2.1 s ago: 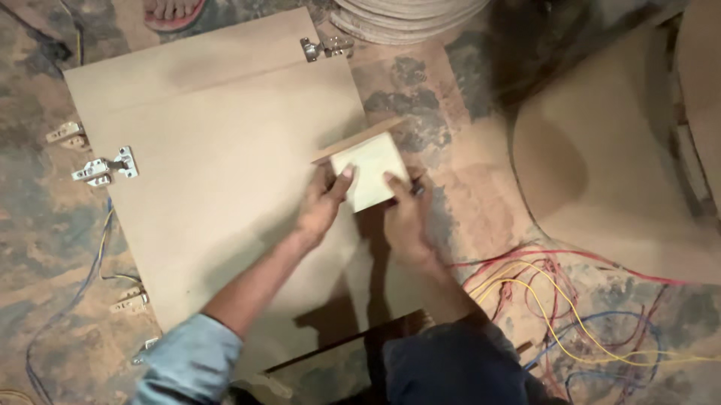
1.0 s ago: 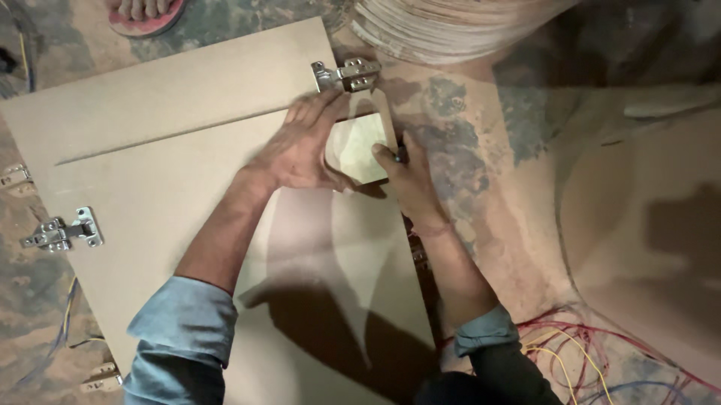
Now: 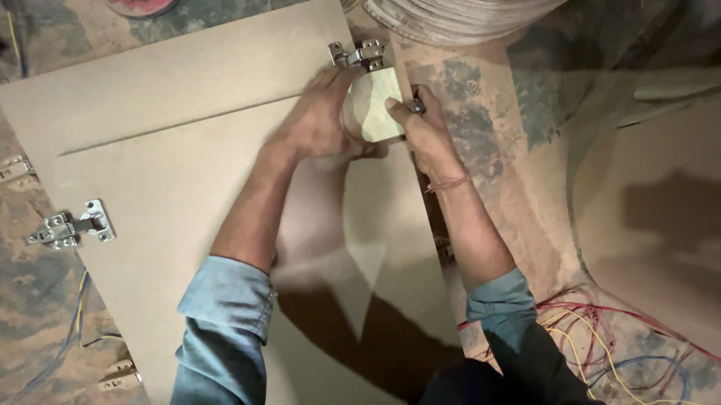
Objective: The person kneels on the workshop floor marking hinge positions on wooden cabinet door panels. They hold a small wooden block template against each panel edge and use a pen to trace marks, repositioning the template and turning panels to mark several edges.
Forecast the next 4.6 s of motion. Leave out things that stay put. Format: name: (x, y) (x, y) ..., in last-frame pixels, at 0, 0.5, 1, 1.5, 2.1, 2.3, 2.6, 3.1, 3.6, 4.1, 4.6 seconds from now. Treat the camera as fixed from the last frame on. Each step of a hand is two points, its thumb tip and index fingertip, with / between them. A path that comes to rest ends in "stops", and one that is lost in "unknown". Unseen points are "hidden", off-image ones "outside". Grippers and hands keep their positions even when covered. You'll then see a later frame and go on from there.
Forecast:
black pen: (417, 105) (418, 100) (422, 100) (421, 102) (420, 102) (419, 100) (492, 167) (353, 158) (437, 154) (378, 164) (434, 113)
left hand: (376, 154)/(360, 67) (370, 120)/(360, 64) stops
right hand: (388, 102)/(393, 96) (391, 100)/(396, 92) (393, 98)/(398, 90) (393, 95)/(402, 86) (390, 94)/(395, 89) (399, 89)/(400, 86) (482, 144)/(462, 132) (353, 174)/(368, 165) (421, 151)/(422, 142) (369, 163)/(368, 152) (410, 115)/(425, 90)

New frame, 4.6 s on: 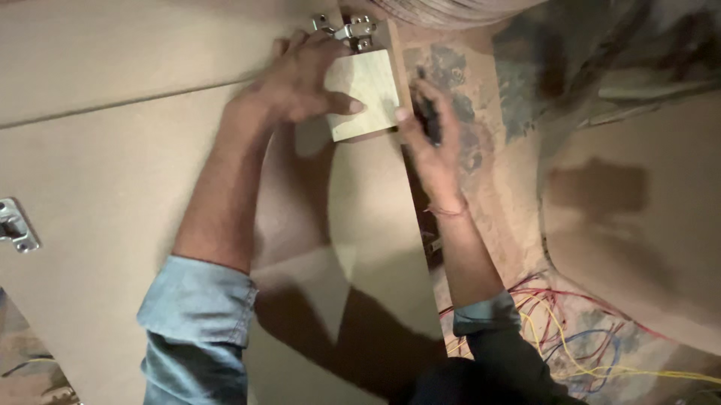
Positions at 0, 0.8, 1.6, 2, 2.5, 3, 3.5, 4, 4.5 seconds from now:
wooden block template: (364, 93) (386, 176) (388, 176) (388, 176) (390, 176) (385, 169) (389, 168) (375, 186) (371, 188)
black pen: (428, 110) (436, 205) (444, 226) (445, 223) (445, 222) (441, 217) (432, 194) (416, 212) (465, 252)
left hand: (356, 113)/(349, 50) (370, 227)/(348, 144) (361, 218)/(345, 138) (367, 203)/(342, 136) (363, 204)/(343, 136) (364, 188)/(342, 130) (368, 211)/(381, 182) (366, 198)/(367, 195) (367, 200)/(363, 194)
right hand: (402, 112)/(419, 84) (415, 194)/(420, 176) (420, 203)/(430, 188) (424, 207)/(433, 196) (422, 202)/(433, 190) (413, 193)/(425, 180) (412, 189)/(418, 174) (395, 200)/(400, 178) (454, 249)/(446, 224)

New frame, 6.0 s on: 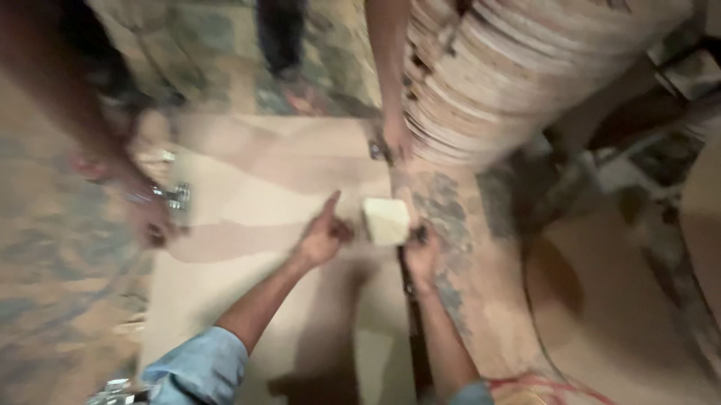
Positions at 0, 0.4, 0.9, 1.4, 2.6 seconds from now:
wooden block template: (386, 220) (531, 280) (630, 371) (605, 341) outside
black pen: (420, 234) (549, 322) (581, 358) (621, 404) outside
hinged cabinet door panel: (276, 304) (276, 304) (287, 229) (210, 165) hidden
left hand: (347, 223)/(345, 182) (310, 330)/(327, 270) outside/(265, 389) (198, 328)/(240, 294) outside
right hand: (412, 218)/(412, 212) (532, 294)/(522, 286) (638, 371)/(624, 352) (587, 365)/(578, 343) outside

